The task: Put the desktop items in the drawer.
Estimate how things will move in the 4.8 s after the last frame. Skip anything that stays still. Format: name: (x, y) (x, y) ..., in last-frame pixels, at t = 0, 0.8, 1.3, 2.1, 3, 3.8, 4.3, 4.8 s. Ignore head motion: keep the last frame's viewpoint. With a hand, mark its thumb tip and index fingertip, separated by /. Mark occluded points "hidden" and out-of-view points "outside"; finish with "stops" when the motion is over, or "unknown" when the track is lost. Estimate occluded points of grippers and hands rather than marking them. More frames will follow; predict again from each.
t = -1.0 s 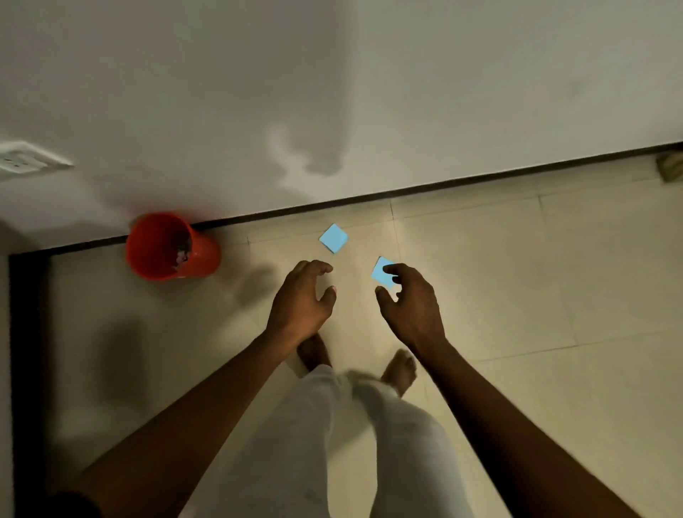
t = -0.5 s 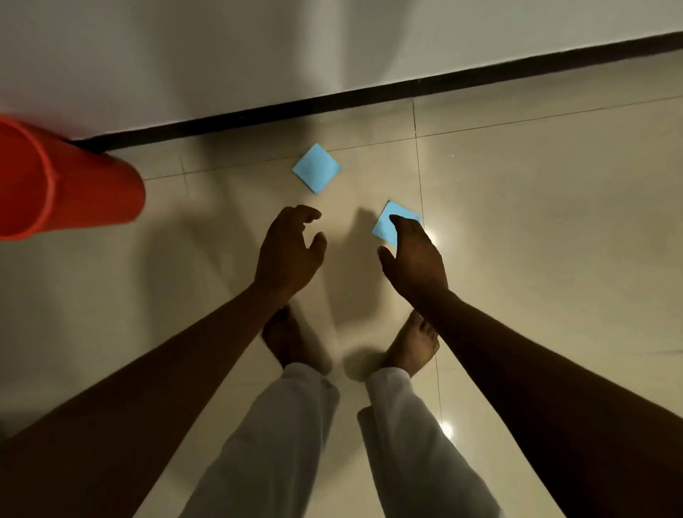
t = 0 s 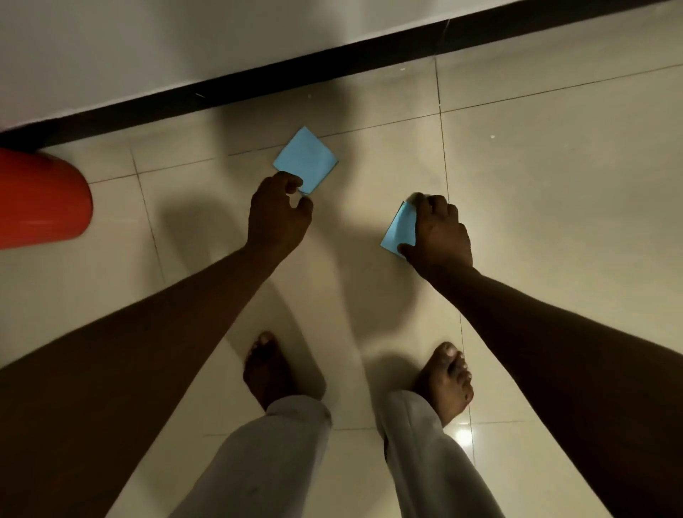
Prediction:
blue sticky note pad: (306, 158) (328, 178) (97, 279) hidden hidden hidden hidden hidden
blue sticky note pad: (403, 229) (372, 225) outside hidden hidden hidden hidden hidden
left hand: (307, 201)/(297, 184) (313, 182)/(298, 172) (100, 303)/(106, 274) unknown
right hand: (403, 252)/(418, 205) (373, 242)/(391, 201) (379, 386)/(455, 190) unknown

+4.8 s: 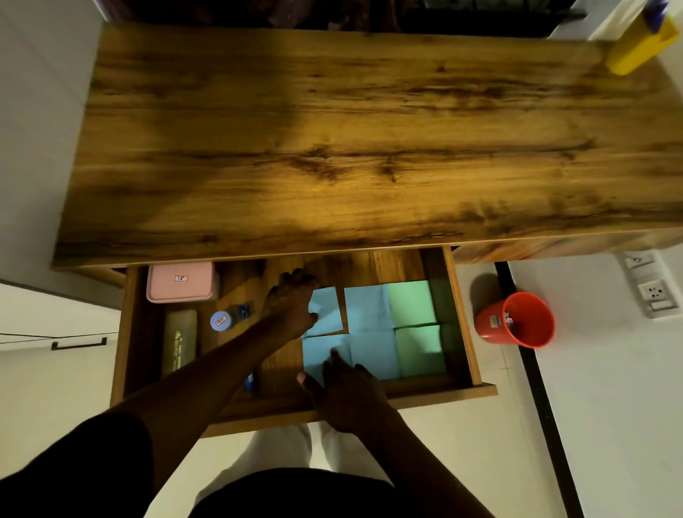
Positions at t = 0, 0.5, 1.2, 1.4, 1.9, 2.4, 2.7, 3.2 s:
blue sticky note pad: (324, 310) (331, 312) (332, 332) (332, 332) (332, 332) (332, 332) hidden hidden
blue sticky note pad: (323, 356) (324, 355) (337, 380) (337, 380) (337, 380) (337, 380) hidden hidden
wooden desk drawer: (290, 347) (290, 347) (290, 347) (290, 340) (290, 328) (290, 288) (308, 276) (314, 263)
left hand: (318, 317)/(317, 286) (324, 319)/(326, 286) (330, 376)/(327, 354) (326, 427)/(328, 400) (316, 407)/(322, 387) (307, 328)/(314, 310) (300, 279)/(304, 233) (295, 275)/(302, 241)
right hand: (305, 378)/(327, 363) (308, 369)/(330, 366) (345, 382)/(342, 373) (347, 409)/(345, 403) (349, 403)/(342, 386) (345, 323)/(338, 311) (352, 277)/(345, 243) (357, 252)/(350, 233)

